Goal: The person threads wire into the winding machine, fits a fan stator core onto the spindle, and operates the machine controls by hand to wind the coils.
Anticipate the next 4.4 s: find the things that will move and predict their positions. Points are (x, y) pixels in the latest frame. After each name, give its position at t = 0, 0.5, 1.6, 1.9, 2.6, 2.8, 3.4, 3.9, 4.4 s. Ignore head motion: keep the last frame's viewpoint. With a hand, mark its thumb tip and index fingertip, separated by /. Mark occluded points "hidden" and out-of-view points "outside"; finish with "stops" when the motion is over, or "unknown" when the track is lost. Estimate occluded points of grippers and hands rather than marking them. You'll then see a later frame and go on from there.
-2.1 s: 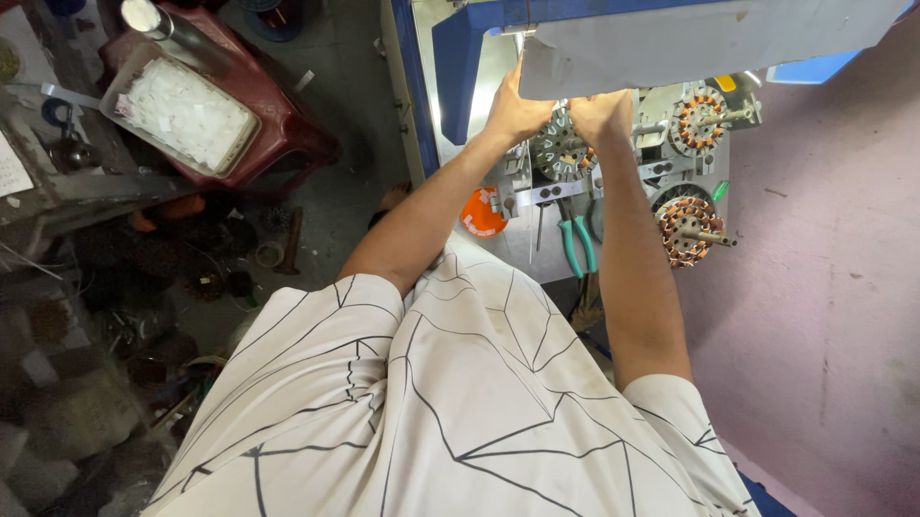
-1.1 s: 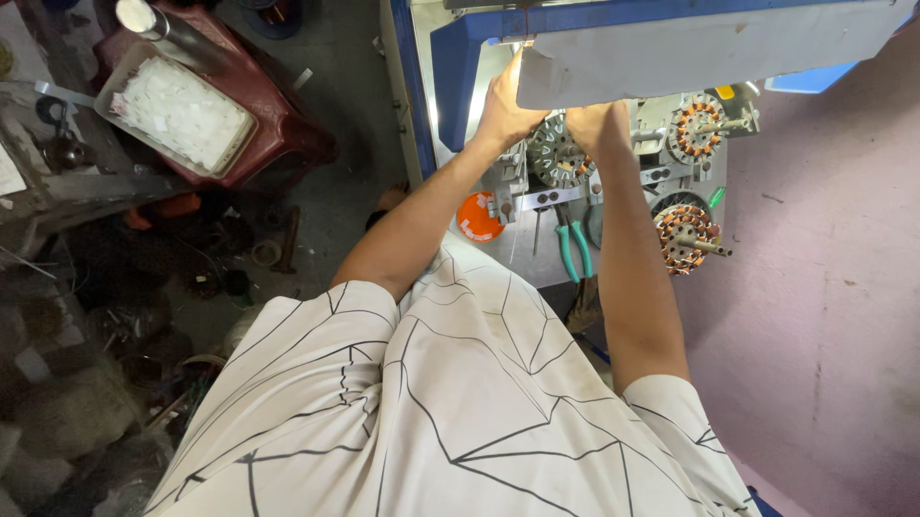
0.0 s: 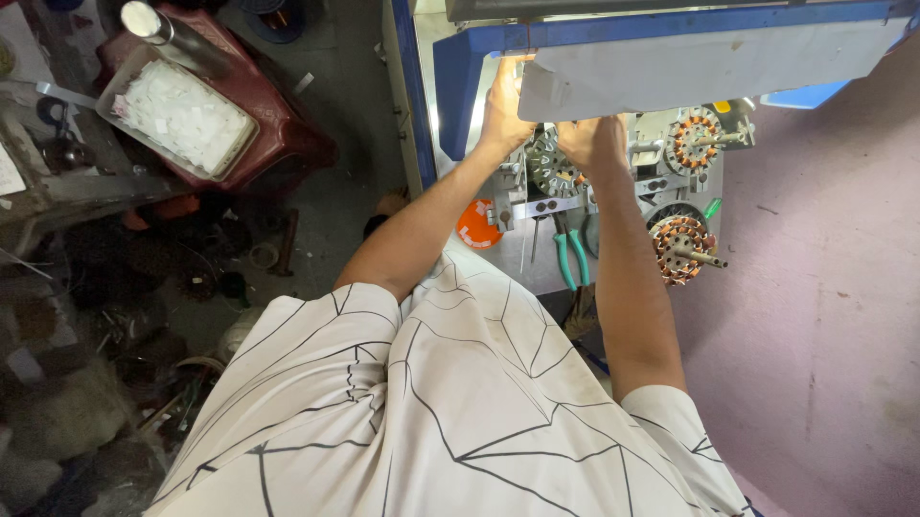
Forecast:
left hand: (554, 97)/(532, 53) (550, 98)/(537, 63) (565, 107)/(550, 83) (556, 107)/(546, 82) (548, 106)/(550, 98) (547, 107)/(549, 101) (557, 110)/(553, 100) (550, 108)/(544, 100) (535, 94)/(530, 81)
right hand: (560, 109)/(565, 97) (561, 108)/(568, 96) (564, 117)/(578, 97) (565, 116)/(577, 98) (561, 91)/(582, 75) (572, 88)/(582, 70) (573, 94)/(581, 76) (558, 104)/(571, 85) (597, 149)/(596, 141)

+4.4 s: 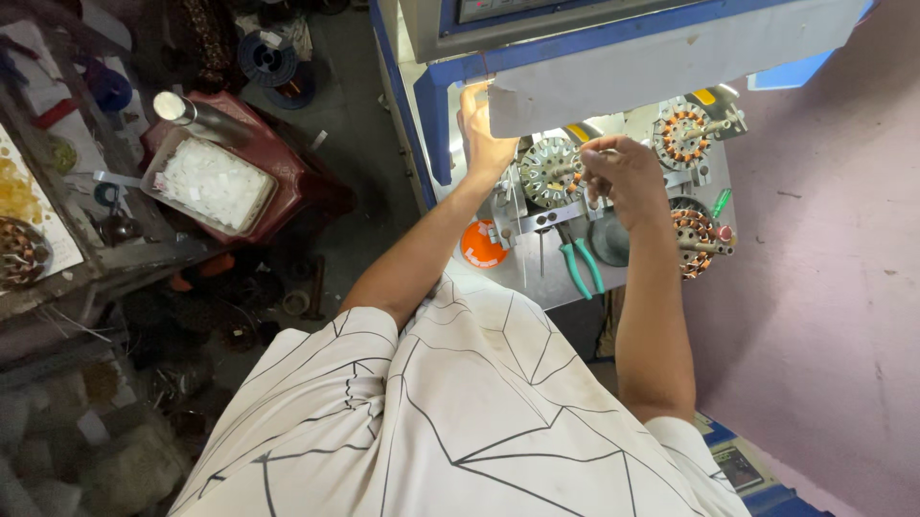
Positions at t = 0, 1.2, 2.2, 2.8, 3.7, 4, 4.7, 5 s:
long thin white insulation sleeve: hidden (500, 247) (493, 229) (501, 209) (458, 172) (442, 199) (462, 217) (524, 254)
left hand: (522, 114)/(516, 102) (495, 171)/(480, 165) (503, 187)/(492, 184) (502, 195)/(483, 188) (484, 88)/(481, 95) (482, 89)/(479, 90) (499, 114)/(497, 117) (508, 129)/(507, 133)
right hand: (586, 158)/(584, 151) (511, 179)/(495, 149) (611, 123)/(616, 117) (506, 185)/(502, 176) (539, 197)/(527, 178) (545, 35)/(554, 23) (559, 82)/(553, 69) (558, 90)/(554, 74)

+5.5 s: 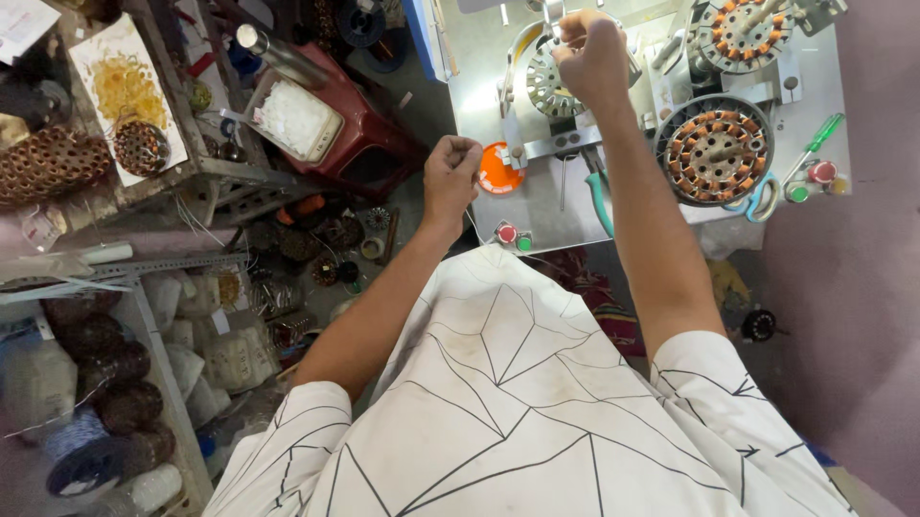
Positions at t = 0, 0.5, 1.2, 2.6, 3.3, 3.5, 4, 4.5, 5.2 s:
long thin white insulation sleeve: (476, 223) (467, 257) (487, 149) (335, 368) (252, 361) (322, 358) (379, 336) (432, 314) (450, 331)
thin copper winding wire: hidden hidden (529, 111) (385, 300) (367, 309) (388, 308) hidden hidden hidden
left hand: (479, 147)/(478, 151) (491, 151)/(491, 152) (486, 126)/(487, 128) (324, 365)/(336, 362) (322, 367)/(319, 363) (342, 351)/(339, 347) (429, 293)/(433, 284) (446, 320)/(404, 264) (438, 337)/(446, 334)
right hand: (560, 47)/(565, 28) (551, 35)/(550, 27) (566, 93)/(564, 90) (439, 256)/(420, 250) (436, 258)/(411, 264) (447, 256)/(435, 264) (490, 184)/(480, 170) (448, 335)/(433, 314) (522, 292)/(519, 284)

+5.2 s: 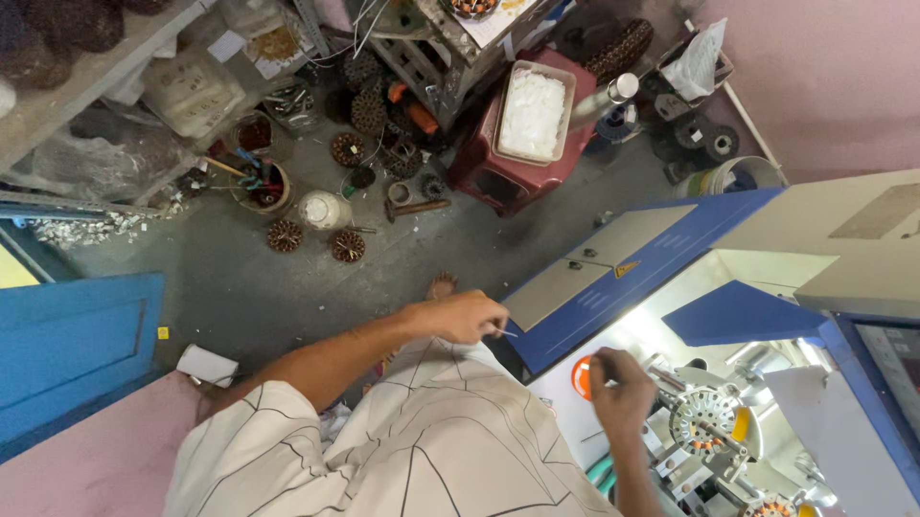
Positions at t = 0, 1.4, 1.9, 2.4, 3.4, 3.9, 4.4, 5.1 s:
long thin white insulation sleeve: (505, 333) (467, 61) hidden hidden hidden hidden hidden hidden
thin copper winding wire: hidden hidden hidden hidden hidden (641, 277) (660, 274) (647, 279)
left hand: (490, 329)/(497, 332) (462, 6)/outside outside (596, 240)/(597, 251) (634, 267)/(637, 260) (630, 290)/(629, 285) (645, 281)/(639, 287) (642, 284)/(636, 282)
right hand: (594, 358)/(596, 350) (633, 276)/(630, 264) (612, 263)/(615, 256) (622, 248)/(628, 237) (618, 291)/(662, 245) (653, 277)/(662, 262) (668, 265)/(698, 256) (653, 288)/(661, 269)

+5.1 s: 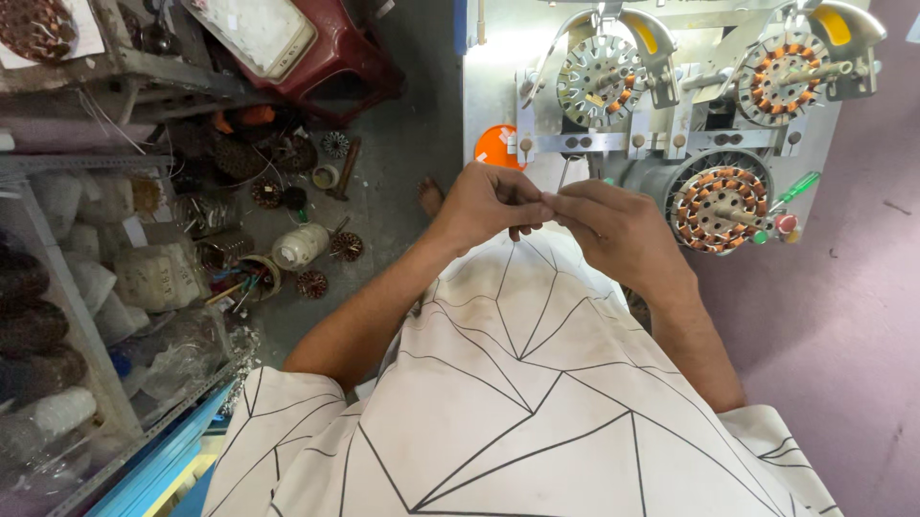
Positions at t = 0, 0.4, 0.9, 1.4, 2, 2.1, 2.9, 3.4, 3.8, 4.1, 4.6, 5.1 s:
thin copper winding wire: (549, 205) (555, 203) (562, 182) (553, 163) (551, 176) (544, 188) hidden hidden hidden hidden hidden hidden
left hand: (550, 211)/(548, 207) (547, 206)/(554, 216) (556, 170)/(560, 163) (546, 159)/(541, 152) (546, 176)/(541, 168) (543, 174)/(538, 168) (568, 168)/(566, 157) (552, 147)/(549, 133) (563, 65)/(547, 21) (575, 17)/outside (541, 27)/(521, 15) (532, 33)/(523, 31)
right hand: (557, 215)/(550, 195) (559, 207)/(563, 192) (570, 190)/(572, 180) (565, 171)/(569, 160) (557, 179)/(564, 174) (554, 193)/(560, 188) (611, 166)/(619, 160) unknown

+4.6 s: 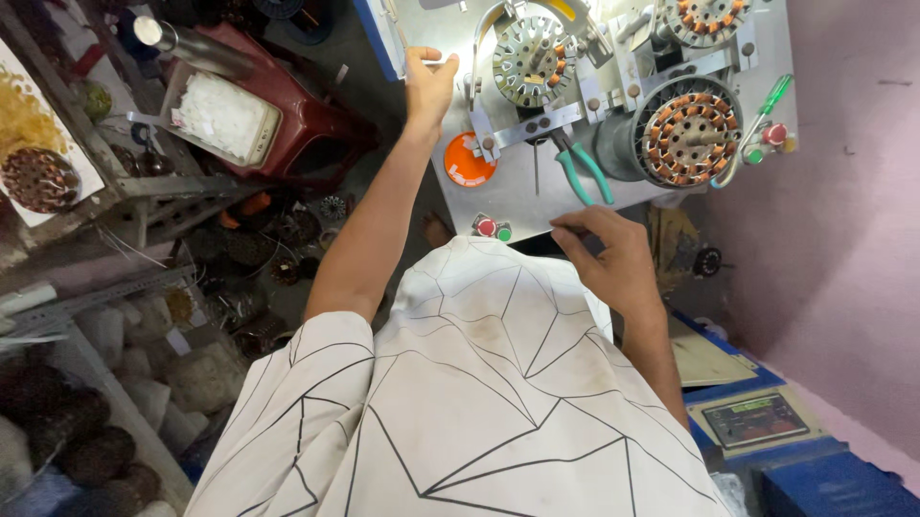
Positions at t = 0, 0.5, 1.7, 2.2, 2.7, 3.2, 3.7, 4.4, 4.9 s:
left hand: (457, 55)/(439, 49) (450, 62)/(443, 62) (433, 108)/(431, 110) (432, 106)/(435, 108) (435, 115)/(437, 121) (433, 119)/(433, 124) (420, 122)/(428, 130) (421, 101)/(430, 107) (417, 110)/(407, 118)
right hand: (557, 232)/(558, 218) (522, 165)/(533, 142) (454, 225)/(454, 203) (486, 151)/(491, 144) (502, 90)/(500, 85) (522, 117)/(524, 114) (524, 111)/(530, 103) (510, 105)/(529, 80) (520, 93)/(532, 68)

